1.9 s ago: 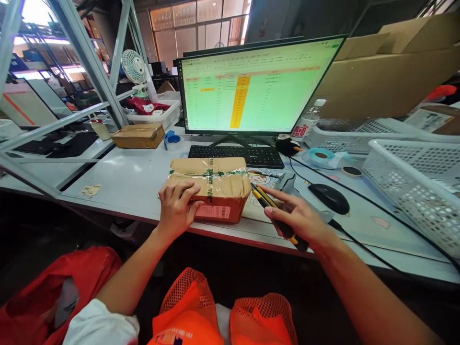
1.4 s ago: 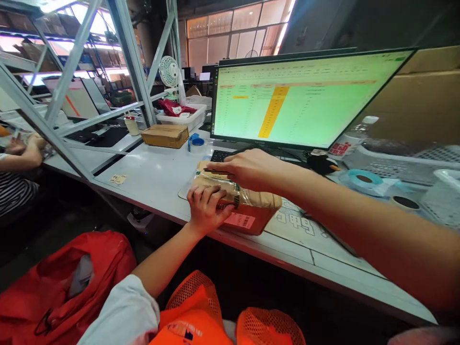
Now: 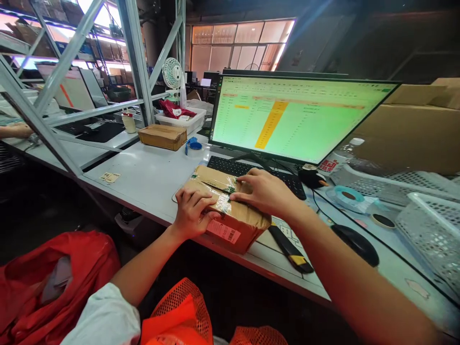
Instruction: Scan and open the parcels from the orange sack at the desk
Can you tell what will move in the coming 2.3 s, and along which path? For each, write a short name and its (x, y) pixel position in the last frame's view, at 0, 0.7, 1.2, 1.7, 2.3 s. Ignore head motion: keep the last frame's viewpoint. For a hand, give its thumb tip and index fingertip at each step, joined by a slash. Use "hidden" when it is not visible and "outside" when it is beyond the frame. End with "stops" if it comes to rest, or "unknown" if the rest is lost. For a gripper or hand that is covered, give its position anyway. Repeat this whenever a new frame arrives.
taped cardboard parcel: (226, 209) (227, 195) (225, 207) (232, 206) (229, 202)
left hand: (218, 211)/(214, 203) (223, 211)/(218, 203) (221, 206)/(219, 186) (222, 209)/(217, 212) (165, 176)/(178, 178)
right hand: (233, 190)/(240, 180) (240, 154)/(242, 158) (230, 165)/(233, 172) (239, 152)/(233, 148) (311, 209)/(288, 200)

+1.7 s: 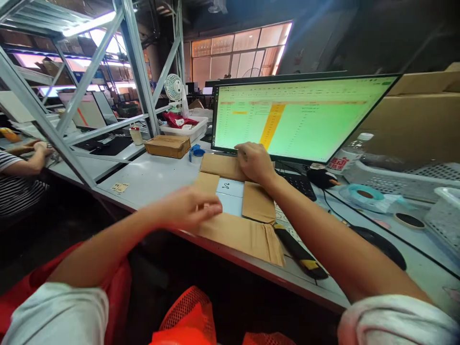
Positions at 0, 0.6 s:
left hand: (222, 211)/(218, 216) (169, 183)/(181, 184)
right hand: (238, 156)/(233, 153) (314, 209)/(290, 201)

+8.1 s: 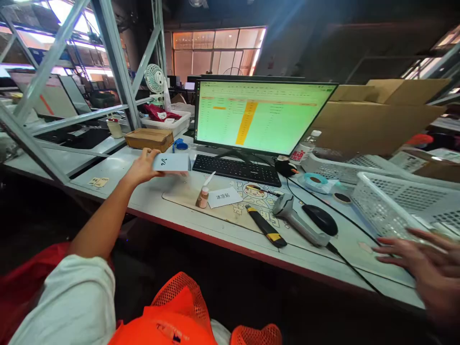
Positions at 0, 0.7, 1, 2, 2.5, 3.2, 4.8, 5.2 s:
grey barcode scanner: (298, 220) (291, 212) (287, 211) (301, 222) stops
white Sbeauty product box: (172, 163) (178, 190) (181, 191) (136, 175) (141, 175) (141, 175) hidden hidden
left hand: (164, 174)/(160, 154) (155, 196)/(157, 200) (159, 195)/(160, 197) (135, 186)/(121, 188) unknown
right hand: (370, 233)/(378, 223) (290, 219)/(303, 213) (282, 217)/(294, 215) (316, 216)/(318, 204) stops

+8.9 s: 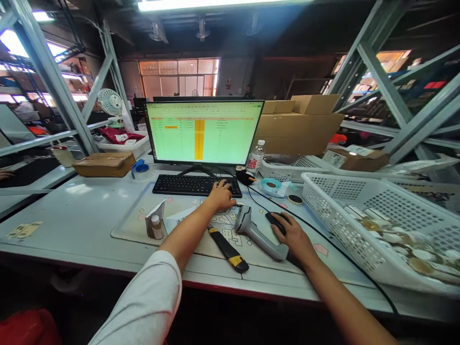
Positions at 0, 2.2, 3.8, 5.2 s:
grey barcode scanner: (258, 235) (223, 244) hidden (238, 219)
small bottle with white cap: (157, 227) (169, 246) (163, 245) (140, 213)
left hand: (236, 201)/(230, 202) (160, 262)/(167, 252) (160, 255)/(165, 244) (141, 216)/(139, 215)
right hand: (273, 224)/(271, 214) (225, 266)/(215, 252) unknown

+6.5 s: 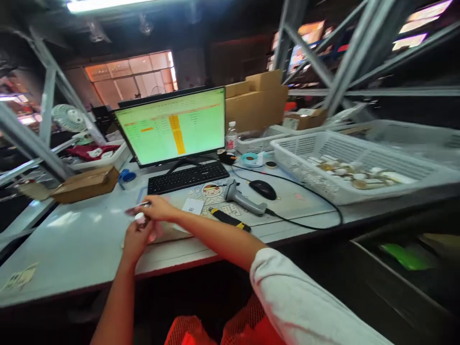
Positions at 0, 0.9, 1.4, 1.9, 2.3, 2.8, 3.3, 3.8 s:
small bottle with white cap: (141, 221) (167, 218) (201, 230) (199, 236) (215, 231) hidden hidden hidden
pink and white sachet: (138, 209) (175, 211) (202, 205) hidden hidden hidden hidden hidden
left hand: (150, 221)/(147, 221) (175, 218)/(172, 219) (204, 226)/(207, 224) (207, 233)/(204, 236) (217, 235)/(216, 227) (179, 229)/(179, 228) (149, 192)/(148, 190) (165, 192)/(159, 186)
right hand: (140, 206)/(143, 205) (174, 190)/(173, 188) (206, 209)/(206, 215) (247, 120)/(245, 131) (212, 235)/(205, 222) (294, 167)/(296, 170) (257, 193)/(257, 183) (256, 192)/(254, 183)

